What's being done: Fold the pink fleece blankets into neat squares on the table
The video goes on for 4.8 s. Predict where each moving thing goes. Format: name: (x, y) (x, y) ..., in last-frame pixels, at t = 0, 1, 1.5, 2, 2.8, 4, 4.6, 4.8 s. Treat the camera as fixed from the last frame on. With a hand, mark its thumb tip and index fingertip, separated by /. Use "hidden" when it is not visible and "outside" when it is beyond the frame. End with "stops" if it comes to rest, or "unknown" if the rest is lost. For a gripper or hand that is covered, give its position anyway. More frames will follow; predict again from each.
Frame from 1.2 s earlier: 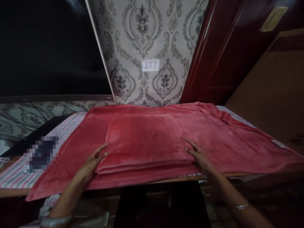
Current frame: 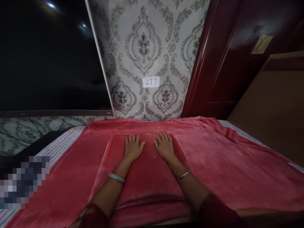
left hand: (143, 144)/(138, 137) (142, 141)/(138, 135) (141, 142)/(137, 136) (142, 143)/(138, 137) (119, 155)/(117, 146) (158, 202)/(160, 183) (150, 205)/(155, 186) (145, 204)/(148, 186)
right hand: (155, 142)/(156, 136) (155, 140)/(156, 134) (156, 141)/(157, 135) (157, 142)/(157, 136) (180, 154)/(181, 143) (147, 153)/(145, 142) (145, 164)/(143, 150) (148, 173)/(145, 158)

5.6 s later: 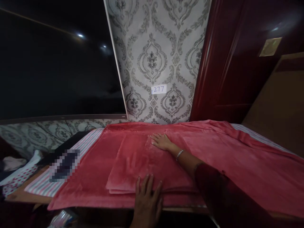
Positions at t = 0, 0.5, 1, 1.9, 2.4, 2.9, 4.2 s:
left hand: (160, 195)/(162, 182) (155, 194)/(161, 181) (162, 199)/(160, 180) (138, 160)/(138, 145) (140, 159)/(138, 148) (140, 158)/(138, 148) (116, 182)/(127, 170)
right hand: (151, 143)/(150, 136) (146, 146)/(144, 138) (143, 144)/(141, 137) (152, 184)/(142, 175) (163, 168)/(159, 155) (182, 169)/(179, 158) (204, 183)/(186, 166)

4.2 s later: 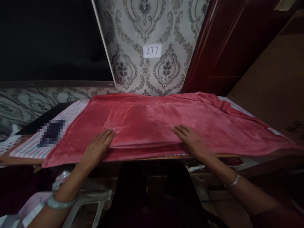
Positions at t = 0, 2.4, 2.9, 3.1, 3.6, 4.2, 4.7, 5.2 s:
left hand: (106, 145)/(116, 135) (109, 135)/(102, 128) (136, 115)/(132, 108) (137, 117)/(134, 110) (139, 118)/(135, 110) (131, 113)/(126, 109) (131, 114)/(126, 109) (135, 129)/(134, 121)
right hand: (184, 140)/(171, 128) (177, 132)/(175, 122) (166, 105)/(167, 102) (164, 110)/(166, 107) (153, 105)/(157, 97) (153, 113)/(156, 108) (163, 112)/(164, 108) (144, 128)/(145, 120)

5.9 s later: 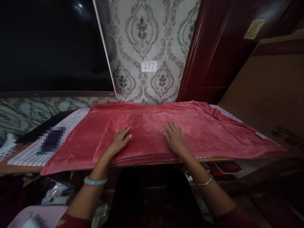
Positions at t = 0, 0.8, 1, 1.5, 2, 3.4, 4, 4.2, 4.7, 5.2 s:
folded pink fleece blanket: (141, 135) (141, 135) (141, 135) (141, 135) (141, 135) (137, 113) (143, 140) (143, 140) (145, 139) (143, 138)
left hand: (130, 136)/(130, 128) (125, 144)/(124, 135) (124, 146)/(124, 137) (102, 148)/(99, 144) (107, 146)/(102, 138) (80, 113)/(77, 110) (120, 117)/(118, 122) (119, 119)/(117, 121) (119, 118)/(116, 119) (140, 126)/(138, 119)
right hand: (163, 134)/(162, 125) (166, 145)/(167, 135) (169, 147)/(171, 135) (180, 138)/(178, 133) unknown

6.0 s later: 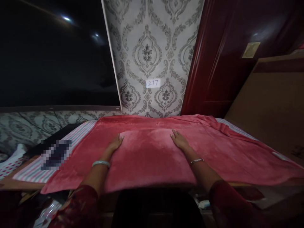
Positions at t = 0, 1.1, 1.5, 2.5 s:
left hand: (123, 136)/(120, 135) (109, 167)/(108, 158) (147, 188)/(153, 171) (151, 189)/(157, 177)
right hand: (172, 134)/(173, 130) (190, 160)/(188, 151) (163, 176)/(157, 163) (147, 135)/(145, 131)

